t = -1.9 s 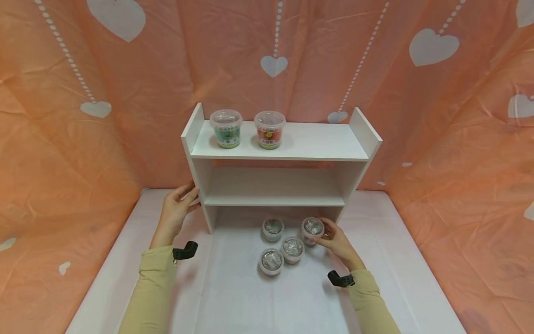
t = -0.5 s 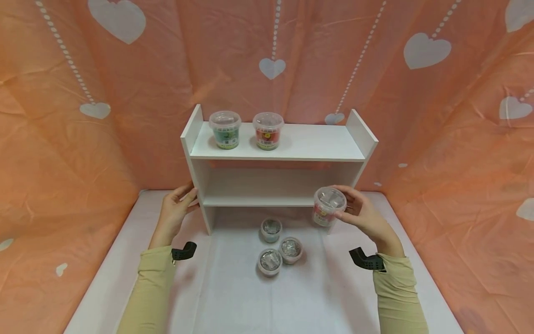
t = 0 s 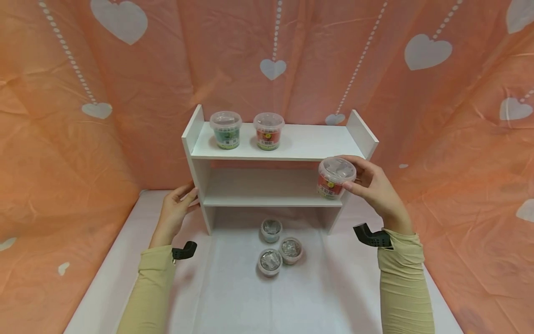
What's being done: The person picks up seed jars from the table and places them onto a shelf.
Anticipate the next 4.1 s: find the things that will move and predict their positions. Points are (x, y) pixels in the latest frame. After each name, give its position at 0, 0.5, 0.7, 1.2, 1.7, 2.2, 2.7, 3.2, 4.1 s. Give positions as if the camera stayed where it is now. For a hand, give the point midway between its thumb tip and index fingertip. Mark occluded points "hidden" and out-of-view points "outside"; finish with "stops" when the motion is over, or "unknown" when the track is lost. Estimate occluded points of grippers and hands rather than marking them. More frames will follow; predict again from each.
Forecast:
clear seed jar with red label: (335, 177) (326, 160) (323, 154) (319, 141) (317, 139) (314, 134) stops
right hand: (335, 172) (326, 152) (324, 146) (321, 133) (319, 131) (316, 126) (318, 123) (323, 125) (342, 128)

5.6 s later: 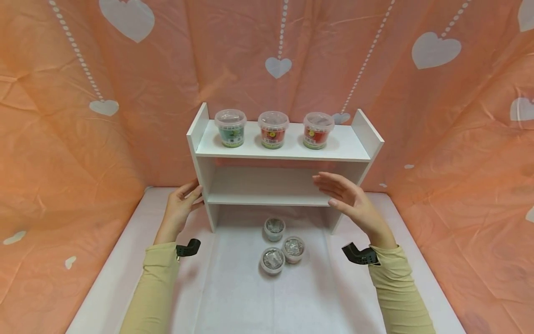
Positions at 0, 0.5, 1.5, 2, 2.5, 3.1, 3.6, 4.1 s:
right hand: (320, 188) (313, 201) (301, 229) (298, 239) (296, 244) (292, 248) stops

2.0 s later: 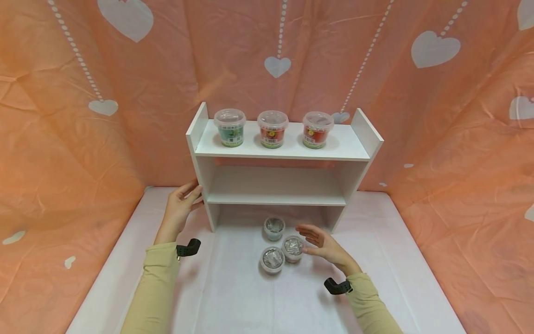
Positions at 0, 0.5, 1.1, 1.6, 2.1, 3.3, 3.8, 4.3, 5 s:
clear seed jar with pink label: (292, 249) (292, 249) (294, 248) (294, 248) (294, 248) (301, 244) (302, 238) (300, 233) (292, 220)
right hand: (298, 238) (296, 243) (292, 247) (290, 249) (290, 249) (299, 242) (299, 237) (298, 232) (291, 220)

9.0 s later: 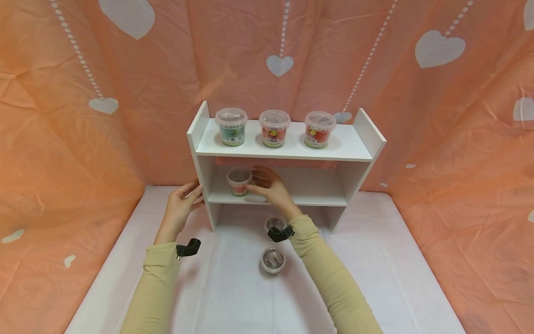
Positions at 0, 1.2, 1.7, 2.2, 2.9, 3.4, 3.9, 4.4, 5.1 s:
right hand: (248, 176) (282, 180) (289, 196) (288, 216) (285, 234) (279, 246) (276, 251) (273, 257) (272, 259)

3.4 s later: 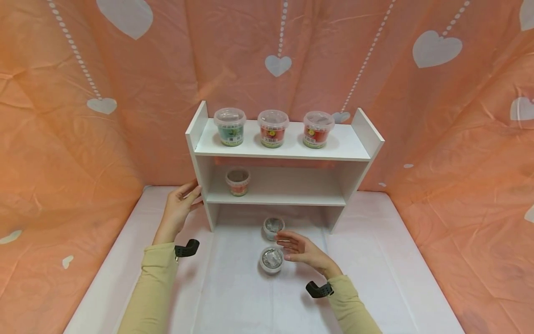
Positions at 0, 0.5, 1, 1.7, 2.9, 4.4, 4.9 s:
clear seed jar with gray-purple label: (271, 260) (271, 260) (272, 259) (271, 259) (276, 256) (292, 235) (289, 225)
right hand: (278, 246) (275, 251) (272, 257) (271, 259) (274, 257) (290, 233) (288, 222)

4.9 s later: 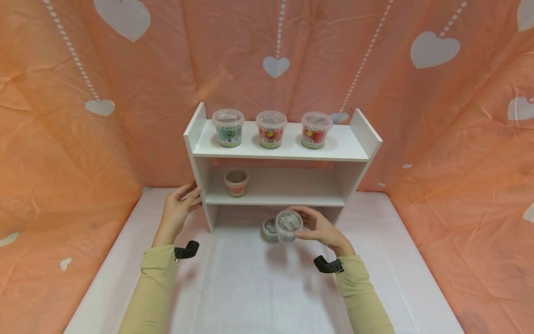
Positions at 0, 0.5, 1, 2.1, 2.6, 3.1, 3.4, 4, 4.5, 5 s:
clear seed jar with gray-purple label: (288, 225) (285, 213) (280, 203) (275, 188) (274, 186) stops
right hand: (287, 223) (283, 210) (280, 200) (275, 183) (274, 181) (274, 180) (274, 180) (274, 178) (276, 179) (284, 180)

